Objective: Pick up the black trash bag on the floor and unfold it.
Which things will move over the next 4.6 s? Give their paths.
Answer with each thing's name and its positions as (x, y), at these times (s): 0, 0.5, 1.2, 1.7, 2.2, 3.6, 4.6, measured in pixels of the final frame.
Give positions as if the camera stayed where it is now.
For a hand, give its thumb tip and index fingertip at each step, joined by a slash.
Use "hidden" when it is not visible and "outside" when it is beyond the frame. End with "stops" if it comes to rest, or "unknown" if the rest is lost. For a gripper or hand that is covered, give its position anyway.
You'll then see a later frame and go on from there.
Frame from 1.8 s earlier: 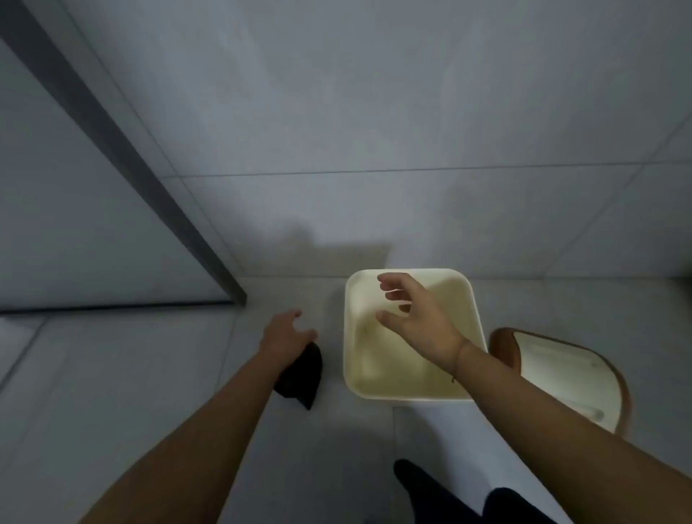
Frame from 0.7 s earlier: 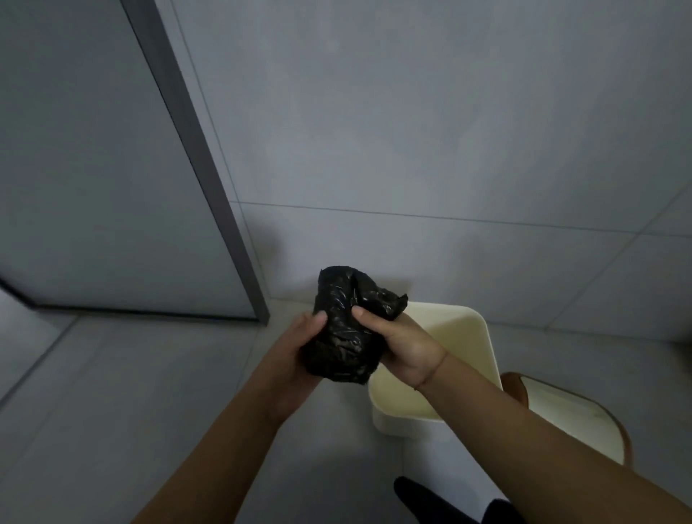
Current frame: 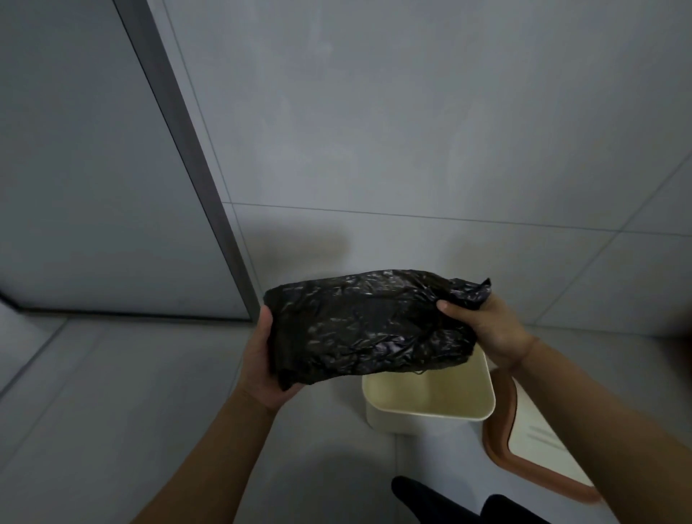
roll of black trash bags: (285, 337) (265, 326) (215, 337) (292, 364) (309, 389) hidden (366, 422)
black trash bag: (381, 324) (400, 311) (389, 321) (424, 318) (425, 325) (458, 255) (476, 244)
left hand: (275, 304)/(322, 296) (254, 322)/(291, 315) (196, 317)/(233, 299) (301, 374)/(299, 376) (325, 403)/(289, 377) (453, 228)/(457, 230) (390, 137)/(403, 143)
right hand: (439, 305)/(432, 291) (487, 303)/(485, 289) (487, 315)/(485, 299) (489, 306)/(483, 294) (477, 310)/(469, 298) (437, 262)/(439, 228) (485, 205)/(472, 219)

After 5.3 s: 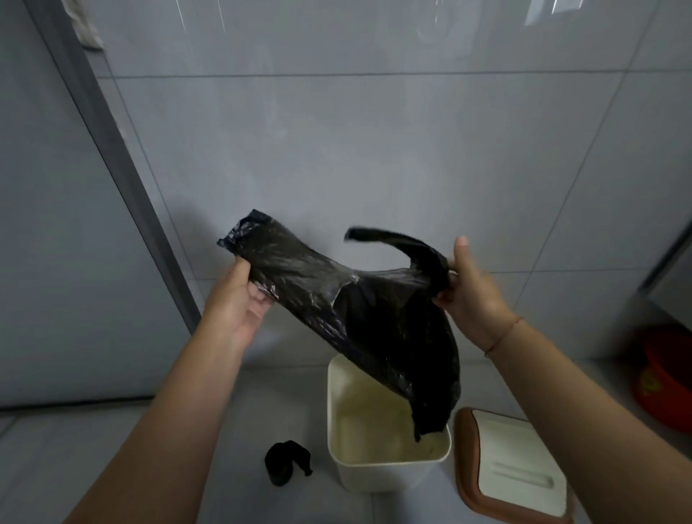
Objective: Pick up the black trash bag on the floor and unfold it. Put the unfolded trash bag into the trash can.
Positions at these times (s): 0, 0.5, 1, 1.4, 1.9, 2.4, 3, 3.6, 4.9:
black trash bag: (373, 317) (369, 340) (382, 372) (400, 431) (398, 413) (391, 376) (384, 373) (397, 405) (355, 392)
left hand: (259, 246)/(272, 253) (275, 271)/(289, 288) (267, 396)/(276, 381) (411, 360)/(408, 363) (377, 351)/(384, 351) (315, 375)/(319, 365) (297, 376)/(310, 374) (360, 420)/(323, 358) (279, 320)/(285, 335)
right hand: (447, 241)/(421, 262) (434, 313)/(436, 311) (471, 300)/(461, 300) (423, 278)/(410, 289) (389, 367)/(398, 369) (478, 360)/(458, 354) (477, 374)/(461, 373) (442, 361)/(450, 374) (352, 397)/(353, 388)

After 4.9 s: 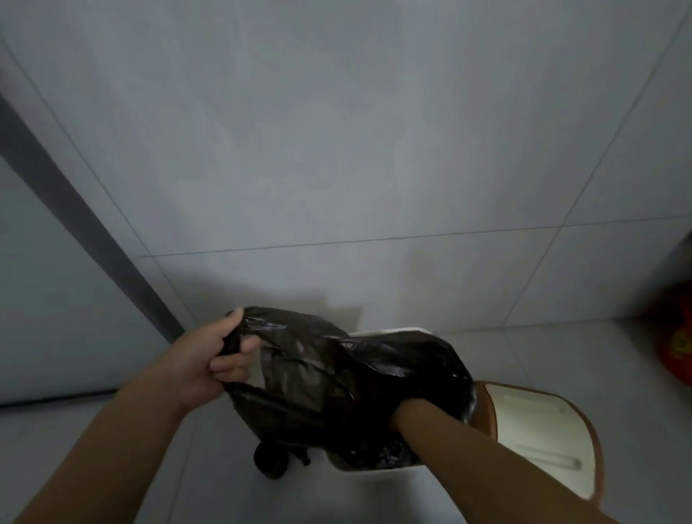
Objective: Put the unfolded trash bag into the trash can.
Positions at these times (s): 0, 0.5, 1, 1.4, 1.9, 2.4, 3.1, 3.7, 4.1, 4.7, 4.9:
black trash bag: (351, 389) (365, 389) (361, 392) (397, 392) (390, 401) (381, 377) (383, 393) (391, 404) (386, 398) (386, 400) (390, 396)
left hand: (248, 308)/(254, 329) (316, 342)/(309, 352) (309, 361)/(308, 356) (304, 352)/(246, 317) (322, 352)/(333, 353) (335, 329)/(329, 343) (323, 447)/(334, 458) (335, 470)/(341, 461) (347, 472)/(353, 463) (343, 475)/(345, 469) (290, 433)/(295, 438)
right hand: (349, 390)/(350, 376) (433, 379)/(443, 358) (445, 369)/(442, 363) (499, 367)/(484, 360) (462, 354)/(455, 354) (426, 321)/(428, 334) (458, 400)/(458, 403) (466, 431)/(469, 439) (463, 436)/(460, 439) (459, 443)/(457, 447) (503, 393)/(496, 402)

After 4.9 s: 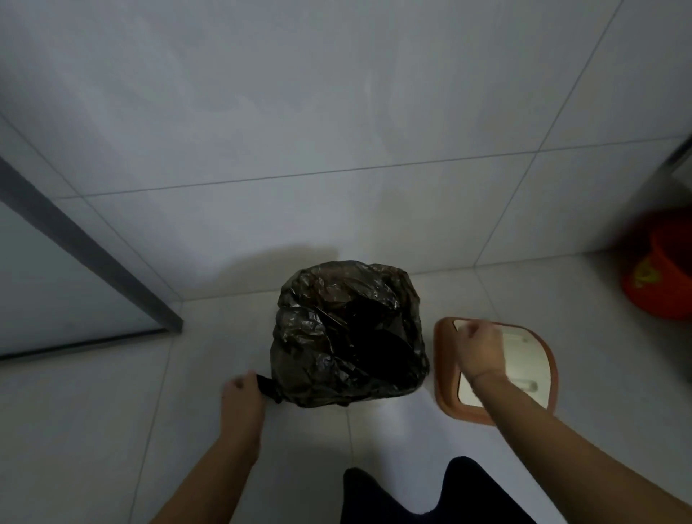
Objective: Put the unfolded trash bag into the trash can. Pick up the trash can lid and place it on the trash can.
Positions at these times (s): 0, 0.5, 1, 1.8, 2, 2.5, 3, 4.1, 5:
cream and brown trash can lid: (497, 370) (497, 370) (492, 360) (553, 315) (516, 278) (351, 320) (346, 314) (347, 326) (348, 330)
left hand: (251, 372)/(259, 377) (305, 358)/(298, 330) (497, 393)/(491, 368) (536, 342)/(501, 301) (499, 260)/(457, 222) (294, 290)/(285, 281) (297, 323)/(285, 304) (304, 298)/(277, 277) (316, 396)/(286, 328)
right hand: (466, 323)/(459, 332) (432, 328)/(429, 315) (525, 364)/(547, 354) (609, 306)/(621, 297) (578, 274)/(582, 255) (406, 284)/(410, 250) (399, 313)/(409, 273) (384, 294)/(412, 262) (393, 347)/(420, 307)

